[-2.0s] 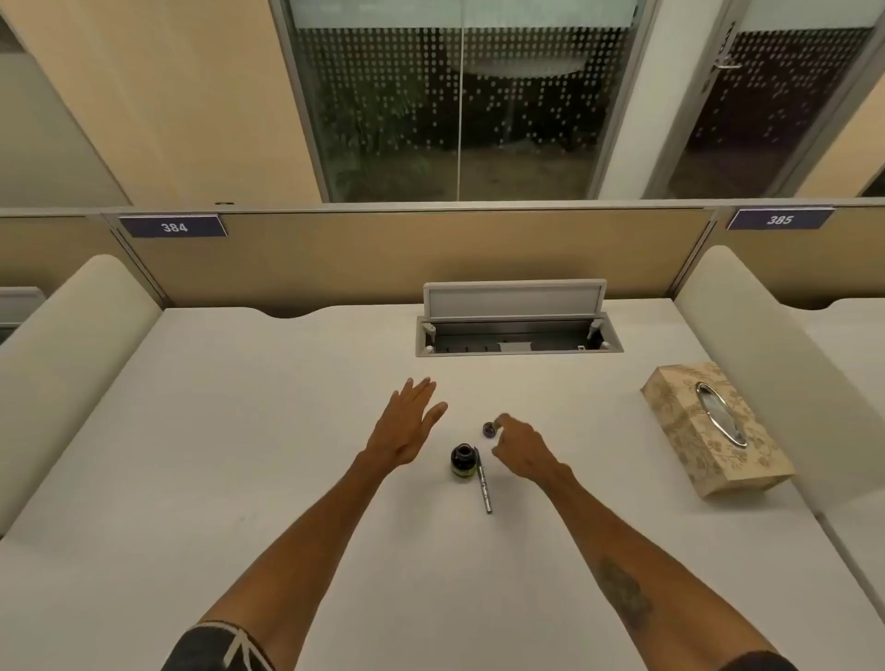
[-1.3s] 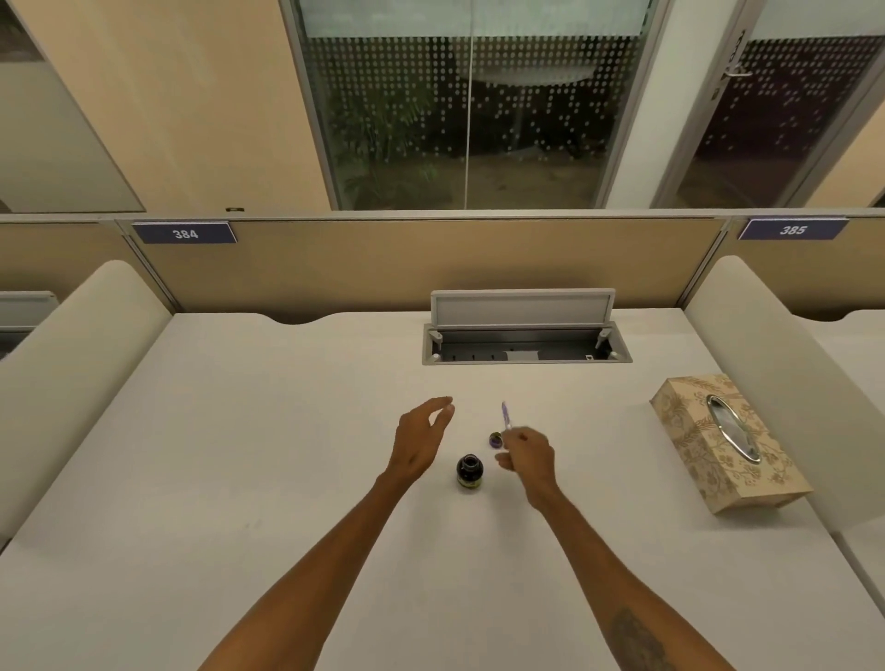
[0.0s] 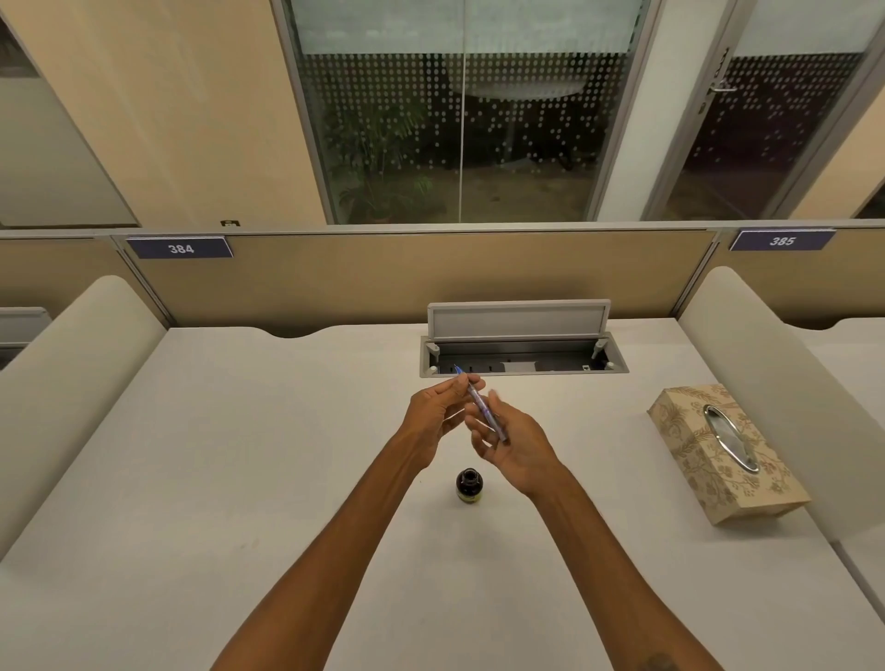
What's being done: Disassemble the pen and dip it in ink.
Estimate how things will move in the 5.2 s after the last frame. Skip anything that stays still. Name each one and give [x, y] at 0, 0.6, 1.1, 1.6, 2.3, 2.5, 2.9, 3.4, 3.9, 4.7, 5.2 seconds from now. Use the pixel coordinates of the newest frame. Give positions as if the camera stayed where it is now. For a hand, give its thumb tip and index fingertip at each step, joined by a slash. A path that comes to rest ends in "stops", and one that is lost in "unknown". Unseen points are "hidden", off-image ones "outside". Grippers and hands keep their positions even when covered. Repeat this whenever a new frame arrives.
blue fountain pen nib section with red-tipped converter: [467, 383] [470, 381] [469, 381] [465, 382] [476, 390] [496, 409] [490, 457] [482, 459] [476, 462] stops
translucent blue-grey pen barrel: [491, 419] [490, 423] [491, 430] [488, 432] [526, 439] [558, 421] [528, 444] [508, 444] [497, 448] stops
left hand: [464, 380]/[480, 384] [466, 379]/[481, 383] [464, 378]/[479, 383] [460, 375]/[476, 379] [465, 392]/[471, 383] [454, 435]/[450, 411] [467, 485]/[456, 452] [478, 483]/[473, 462] [475, 477]/[472, 466] stops
right hand: [486, 392]/[470, 400] [486, 395]/[473, 401] [481, 397]/[470, 400] [480, 398]/[462, 409] [512, 408]/[502, 411] [535, 412]/[530, 414] [516, 442]/[509, 443] [498, 442]/[495, 443] [487, 446]/[487, 448] stops

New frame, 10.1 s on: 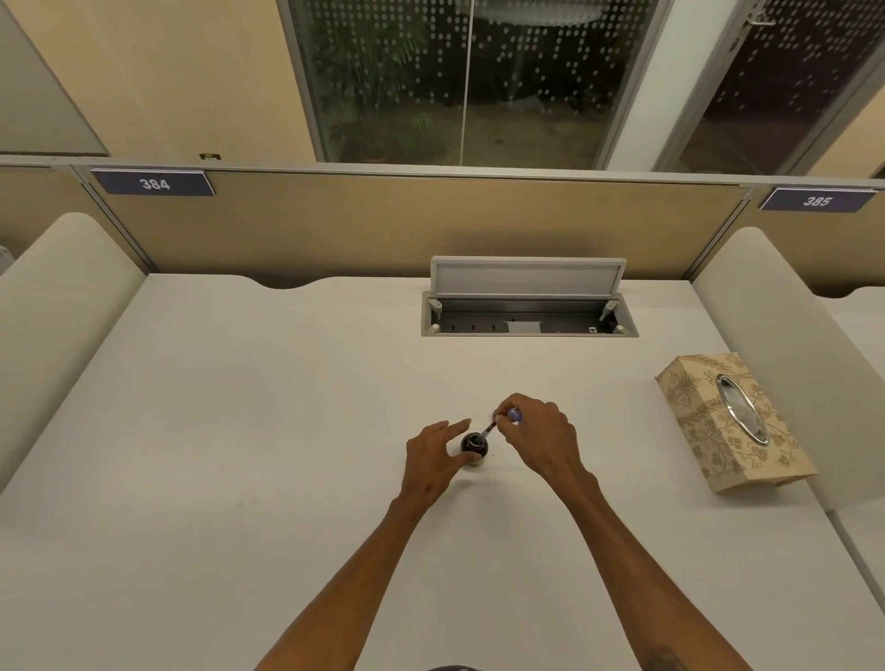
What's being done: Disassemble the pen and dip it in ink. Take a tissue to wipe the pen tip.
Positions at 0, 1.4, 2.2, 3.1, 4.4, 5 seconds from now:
blue fountain pen nib section with red-tipped converter: [489, 427] [493, 402] [594, 416] [721, 430] [724, 433] [607, 367]
translucent blue-grey pen barrel: [514, 414] [550, 460] [763, 410] [761, 414] [831, 379] [683, 353]
white paper tissue: hidden hidden hidden hidden [781, 373] [625, 332]
left hand: [476, 452]/[467, 421] [499, 393]/[503, 386] [612, 413]/[607, 408] [733, 423]/[730, 436] [732, 417]/[736, 437] [593, 350]/[619, 358]
right hand: [504, 414]/[504, 418] [533, 431]/[521, 432] [745, 412]/[753, 407] [756, 409]/[749, 416] [800, 361]/[801, 365] [649, 345]/[659, 321]

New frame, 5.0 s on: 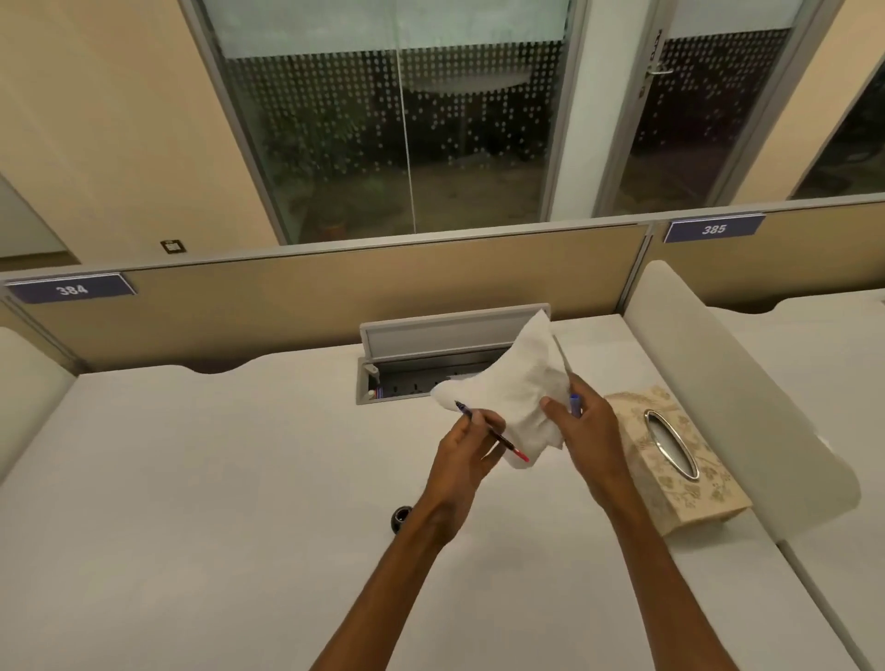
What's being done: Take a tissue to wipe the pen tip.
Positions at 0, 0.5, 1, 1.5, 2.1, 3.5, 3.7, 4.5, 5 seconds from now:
blue fountain pen nib section with red-tipped converter: [492, 432] [401, 431] [384, 451] [393, 455] [389, 435] [384, 434] [378, 431] [398, 414] [409, 414]
translucent blue-grey pen barrel: [574, 404] [454, 446] [452, 438] [467, 421] [460, 436] [481, 412] [476, 440] [475, 417] [481, 411]
white paper tissue: [517, 389] [388, 401] [400, 421] [411, 399] [403, 390] [431, 382] [435, 386] [422, 406] [427, 399]
left hand: [478, 415]/[503, 420] [386, 426]/[404, 416] [371, 427]/[395, 440] [404, 442]/[406, 427] [393, 431]/[388, 426] [390, 420]/[391, 409] [381, 417]/[384, 408] [399, 424]/[392, 415] [410, 423]/[402, 411]
right hand: [539, 400]/[550, 373] [427, 450]/[425, 414] [410, 437]/[412, 431] [424, 417]/[432, 408] [433, 410]/[418, 402] [440, 398]/[445, 379] [454, 393]/[437, 393] [429, 409]/[424, 395] [431, 406]/[434, 378]

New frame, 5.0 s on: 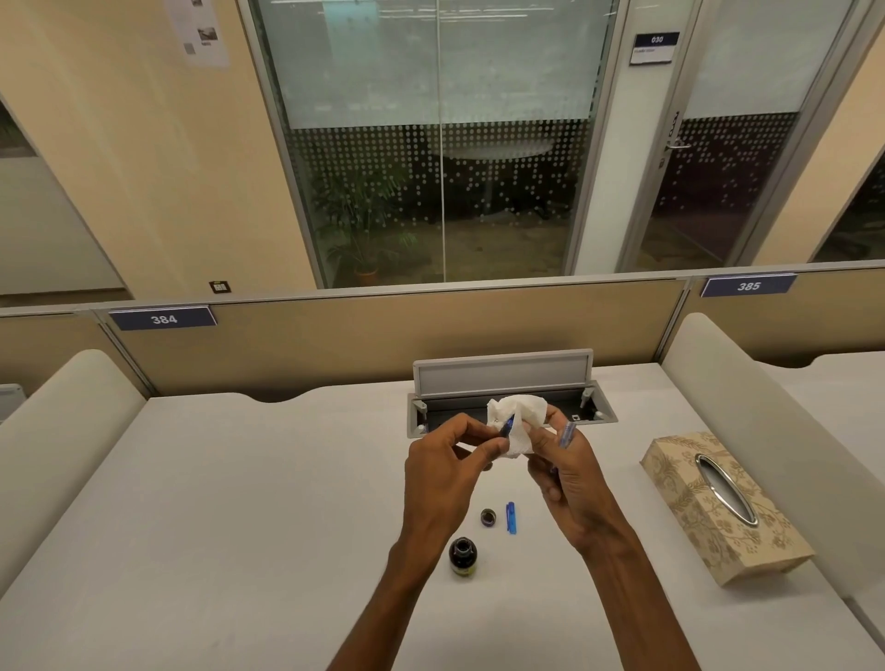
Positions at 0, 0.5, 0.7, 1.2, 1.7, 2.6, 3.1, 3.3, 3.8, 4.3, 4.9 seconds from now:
blue fountain pen nib section with red-tipped converter: [502, 433] [501, 431] [498, 435] [476, 436] [474, 418] [484, 424] [487, 438] [492, 425] [471, 439] [489, 445] [440, 423]
translucent blue-grey pen barrel: [568, 433] [563, 441] [563, 444] [560, 438] [559, 430] [548, 421] [558, 416] [557, 420] [571, 417] [564, 426] [514, 457]
white paper tissue: [517, 421] [515, 420] [514, 425] [509, 432] [509, 417] [508, 427] [517, 423] [518, 425] [518, 423] [495, 411] [431, 453]
left hand: [505, 441]/[494, 431] [501, 441]/[487, 425] [498, 445]/[485, 430] [483, 424]/[476, 412] [480, 427]/[463, 413] [493, 433]/[476, 416] [497, 433]/[491, 420] [498, 430]/[483, 425] [484, 430]/[464, 420] [490, 439]/[491, 420] [434, 412]/[441, 408]
right hand: [526, 425]/[519, 404] [524, 430]/[519, 408] [524, 431]/[516, 411] [528, 426]/[523, 415] [502, 420]/[521, 397] [493, 417]/[501, 407] [501, 412]/[508, 399] [503, 413]/[516, 401] [514, 411]/[515, 397] [511, 414]/[513, 402] [475, 438]/[469, 445]

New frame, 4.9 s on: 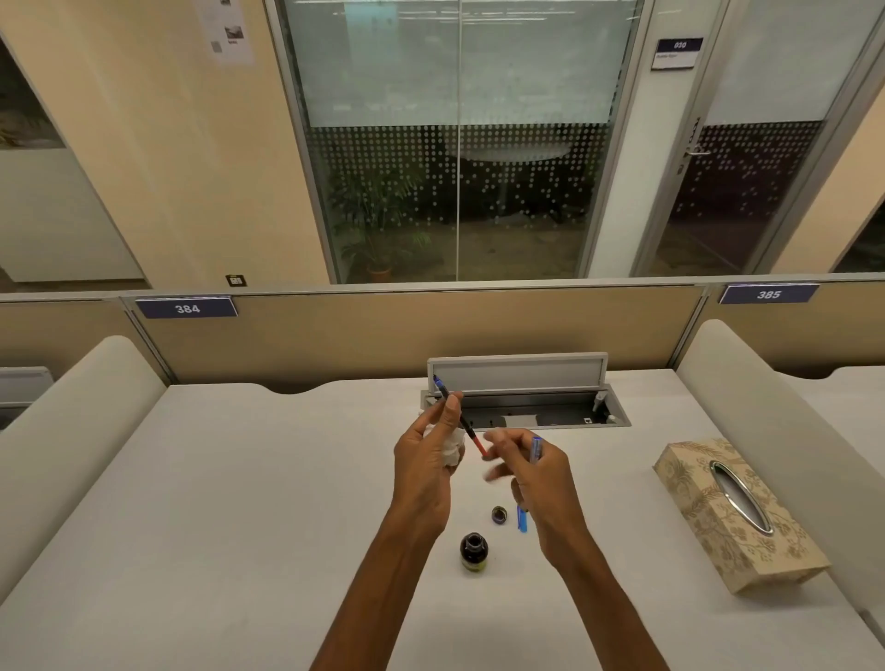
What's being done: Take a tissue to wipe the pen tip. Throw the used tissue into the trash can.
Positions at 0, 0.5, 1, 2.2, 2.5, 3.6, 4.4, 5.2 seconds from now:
blue fountain pen nib section with red-tipped converter: [460, 416] [451, 390] [450, 395] [438, 394] [431, 397] [440, 403] [453, 406] [505, 466]
translucent blue-grey pen barrel: [534, 452] [500, 455] [509, 434] [475, 418] [479, 425] [466, 422] [474, 425] [509, 505]
white paper tissue: [451, 445] [439, 433] [445, 434] [449, 447] [443, 447] [454, 456] [462, 460] [443, 497]
left hand: [456, 405]/[461, 402] [436, 388]/[448, 380] [441, 391]/[454, 380] [444, 404]/[462, 392] [439, 405]/[454, 393] [449, 413]/[467, 402] [459, 419]/[479, 411] [437, 454]/[454, 451]
right hand: [496, 432]/[489, 438] [483, 460]/[484, 433] [500, 435]/[505, 421] [483, 409]/[477, 420] [486, 413]/[480, 416] [474, 425]/[475, 422] [483, 430]/[481, 437] [506, 488]/[504, 490]

